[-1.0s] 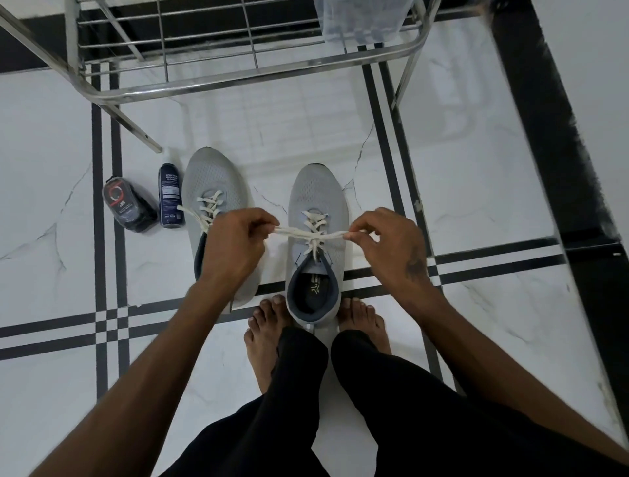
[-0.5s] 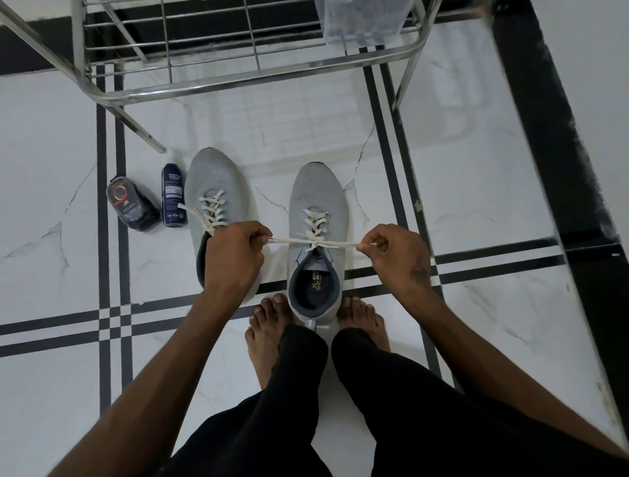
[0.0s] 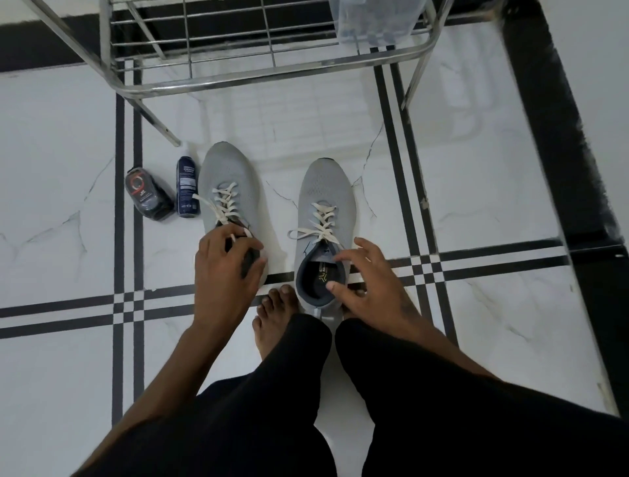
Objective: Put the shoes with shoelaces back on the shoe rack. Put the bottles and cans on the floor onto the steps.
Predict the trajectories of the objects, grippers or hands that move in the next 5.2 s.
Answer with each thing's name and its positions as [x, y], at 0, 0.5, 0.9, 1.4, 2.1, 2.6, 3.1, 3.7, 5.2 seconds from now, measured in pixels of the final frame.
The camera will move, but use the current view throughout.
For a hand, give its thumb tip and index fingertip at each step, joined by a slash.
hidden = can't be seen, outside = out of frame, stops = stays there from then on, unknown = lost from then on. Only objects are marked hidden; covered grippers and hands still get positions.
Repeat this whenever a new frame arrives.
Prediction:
grey sneaker with white laces: [324, 234] [326, 228] [324, 220] [348, 190] outside outside outside outside outside
grey sneaker with white laces: [230, 208] [233, 216] [245, 207] [234, 198] outside outside outside outside outside
left hand: [261, 259]/[255, 246] [251, 288]/[245, 268] [261, 275]/[249, 264] [235, 309]/[217, 294] [144, 58]/outside outside outside [36, 134]/[44, 129] unknown
right hand: [330, 285]/[333, 258] [313, 304]/[325, 271] [314, 296]/[331, 278] [363, 299]/[378, 273] [445, 59]/outside outside outside [145, 94]/[138, 79] unknown

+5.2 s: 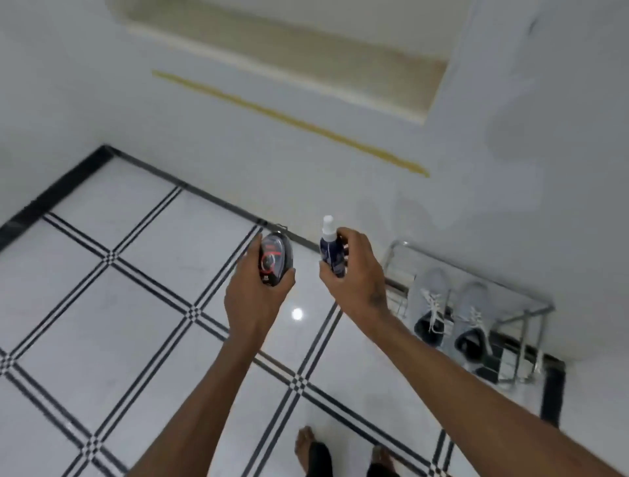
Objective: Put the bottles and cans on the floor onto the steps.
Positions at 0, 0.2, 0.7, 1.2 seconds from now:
dark blue spray bottle with white cap: [332, 250] [333, 119] [401, 38] [420, 36]
black oval shoe polish case with red logo: [274, 258] [244, 129] [334, 39] [382, 42]
left hand: [295, 272]/[265, 238] [266, 155]/[221, 93] [343, 64]/[326, 39] [386, 65]/[376, 44]
right hand: [323, 265]/[336, 235] [320, 145]/[343, 103] [389, 60]/[409, 29] [407, 51]/[426, 33]

